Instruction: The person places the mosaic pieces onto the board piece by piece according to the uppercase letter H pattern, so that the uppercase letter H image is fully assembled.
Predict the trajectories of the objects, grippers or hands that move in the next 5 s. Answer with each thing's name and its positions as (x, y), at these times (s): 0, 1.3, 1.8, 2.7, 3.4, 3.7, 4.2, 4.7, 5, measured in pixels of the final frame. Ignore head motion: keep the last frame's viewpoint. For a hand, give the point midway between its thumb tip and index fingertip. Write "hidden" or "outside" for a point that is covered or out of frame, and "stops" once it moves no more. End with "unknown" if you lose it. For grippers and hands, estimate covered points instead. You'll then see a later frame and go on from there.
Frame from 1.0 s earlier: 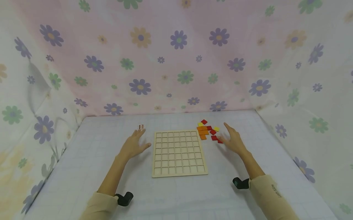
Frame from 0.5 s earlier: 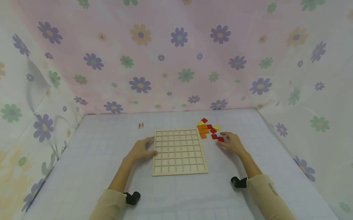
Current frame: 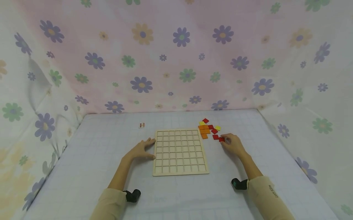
red square tile: (222, 139) (188, 136) (174, 135) (168, 136) (166, 135) stops
right hand: (225, 140) (191, 137) (177, 136) (171, 137) (167, 136) (167, 136) (171, 135) (208, 133) (220, 136)

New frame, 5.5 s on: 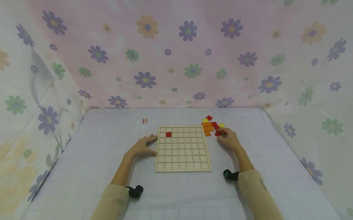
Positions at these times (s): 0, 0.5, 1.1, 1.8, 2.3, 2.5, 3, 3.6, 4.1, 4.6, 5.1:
red square tile: (218, 134) (218, 134) (201, 132) (173, 136) (169, 139) stops
right hand: (221, 134) (222, 135) (205, 134) (176, 138) (171, 139) (171, 140) (174, 141) (205, 130) (221, 129) stops

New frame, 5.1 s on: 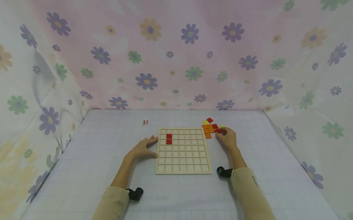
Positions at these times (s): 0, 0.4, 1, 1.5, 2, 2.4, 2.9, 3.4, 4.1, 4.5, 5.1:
red square tile: (217, 131) (216, 131) (197, 132) (183, 136) (174, 141) (169, 145) stops
right hand: (222, 132) (220, 132) (202, 133) (188, 137) (177, 142) (173, 145) (171, 146) (170, 147) (169, 149) (184, 138) (216, 129)

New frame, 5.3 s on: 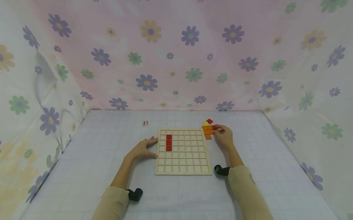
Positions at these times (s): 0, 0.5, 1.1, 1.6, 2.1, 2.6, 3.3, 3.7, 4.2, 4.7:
red square tile: (215, 127) (215, 128) (218, 133) (217, 133) (210, 133) (200, 135) (185, 140) (176, 144) (170, 149) (168, 152)
right hand: (218, 129) (218, 129) (221, 132) (220, 134) (214, 134) (203, 136) (188, 142) (179, 146) (172, 151) (170, 152)

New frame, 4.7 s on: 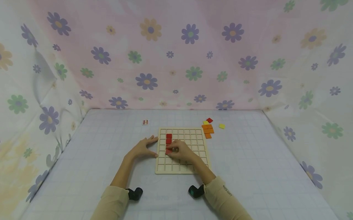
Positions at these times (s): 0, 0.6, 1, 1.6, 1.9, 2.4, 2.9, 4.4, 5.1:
red square tile: (210, 120) (210, 120) (210, 120) (210, 120) (210, 120) (210, 120) (211, 119) (214, 124) (204, 128)
right hand: (170, 152) (169, 154) (169, 155) (172, 151) (186, 138) (208, 123) (213, 118) (218, 125) (207, 129)

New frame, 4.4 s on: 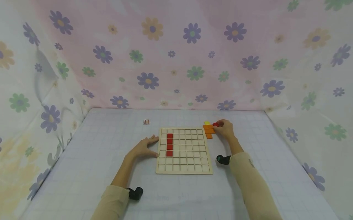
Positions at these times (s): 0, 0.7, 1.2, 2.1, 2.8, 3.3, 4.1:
red square tile: (216, 125) (205, 128) (192, 134) (171, 153) (169, 158) stops
right hand: (219, 125) (208, 129) (197, 136) (173, 154) (171, 159) stops

